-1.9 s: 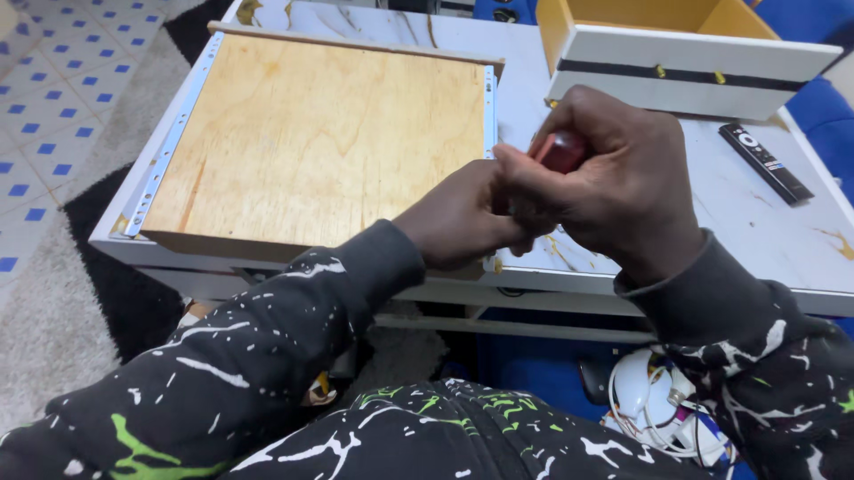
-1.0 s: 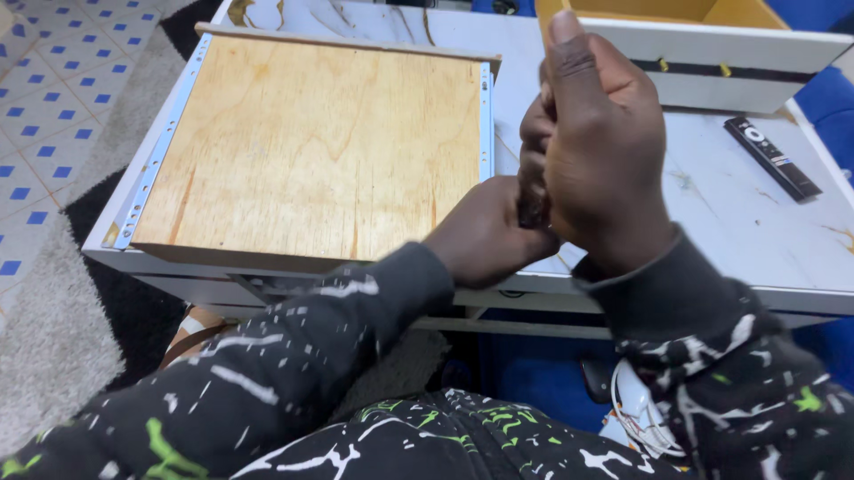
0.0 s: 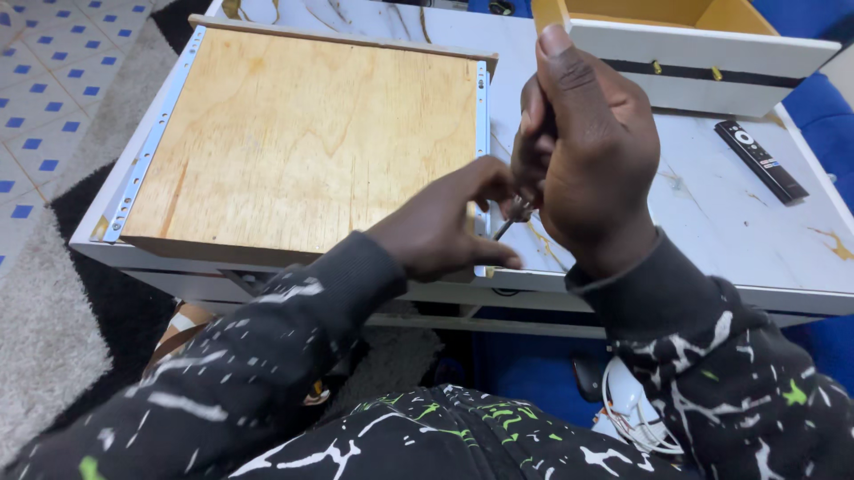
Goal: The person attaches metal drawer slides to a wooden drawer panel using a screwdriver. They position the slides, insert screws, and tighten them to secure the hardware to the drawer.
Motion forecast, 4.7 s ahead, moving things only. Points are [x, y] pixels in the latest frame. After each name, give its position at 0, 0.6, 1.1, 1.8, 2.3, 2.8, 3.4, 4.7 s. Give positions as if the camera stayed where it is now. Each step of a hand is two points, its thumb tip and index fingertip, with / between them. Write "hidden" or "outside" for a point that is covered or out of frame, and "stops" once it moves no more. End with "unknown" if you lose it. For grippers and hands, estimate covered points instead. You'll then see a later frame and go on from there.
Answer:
red-handled screwdriver: [522, 209] [494, 215] [512, 192] [472, 212] [496, 212] [507, 205] hidden [529, 202]
left hand: [519, 266]/[511, 214] [482, 280]/[478, 249] [498, 226]/[512, 220] [487, 269]/[480, 250] [488, 267]/[479, 256] [486, 262]/[484, 250] [486, 262]/[482, 250] [481, 275]/[476, 248]
right hand: [567, 47]/[548, 133] [562, 75]/[538, 168] [516, 113]/[516, 146] [449, 155]/[454, 156] [538, 78]/[527, 162] [517, 143]/[513, 177] [531, 66]/[504, 154] [550, 144]/[536, 156]

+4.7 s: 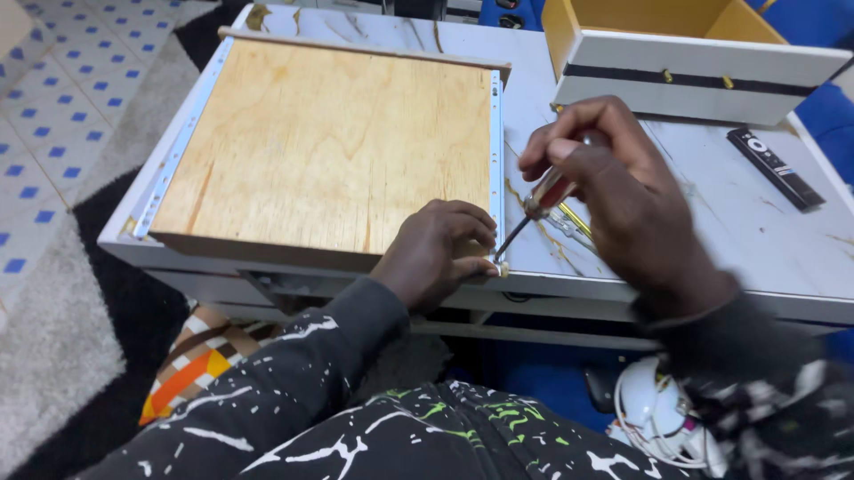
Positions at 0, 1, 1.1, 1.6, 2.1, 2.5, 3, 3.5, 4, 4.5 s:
red-handled screwdriver: [543, 197] [544, 218] [535, 217] [565, 193] [515, 236] [511, 229] [568, 218] [516, 214] [514, 220] [536, 217]
left hand: [493, 275]/[489, 249] [500, 281]/[485, 243] [508, 279]/[492, 236] [549, 241]/[566, 219] [500, 300]/[495, 244] [503, 283]/[488, 248] [509, 281]/[491, 239] [505, 280]/[487, 240] [506, 278]/[491, 236] [493, 290]/[470, 221]
right hand: [564, 141]/[550, 154] [546, 220]/[574, 210] [517, 219]/[530, 193] [546, 93]/[532, 149] [531, 135]/[549, 205] [542, 99]/[557, 182] [637, 126]/[587, 190] [538, 127]/[515, 208] [595, 87]/[559, 178] [538, 156]/[499, 142]

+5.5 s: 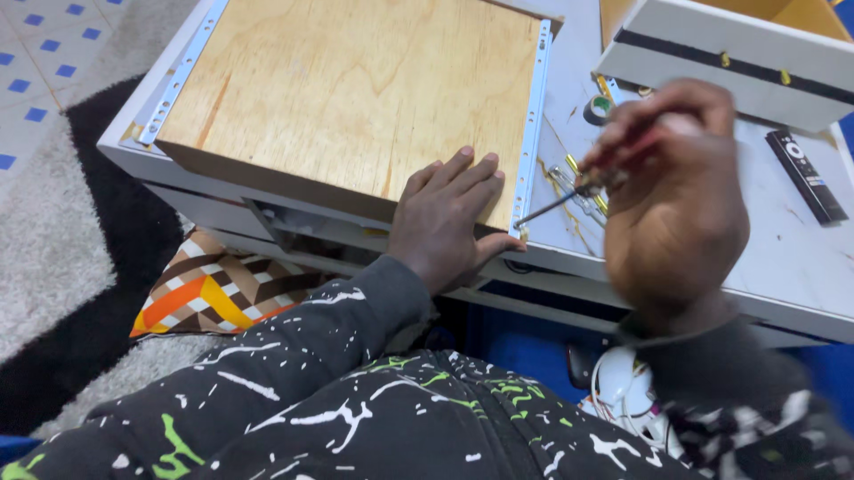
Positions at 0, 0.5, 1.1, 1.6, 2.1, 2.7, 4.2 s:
red-handled screwdriver: [596, 179] [576, 161] [556, 189] [599, 168] [539, 174] [566, 169] [545, 155]
right hand: [691, 119]/[641, 132] [598, 70]/[565, 109] [701, 73]/[617, 151] [644, 100]/[622, 56] [641, 32]/[592, 125] [637, 105]/[593, 113] [567, 58]/[513, 68]

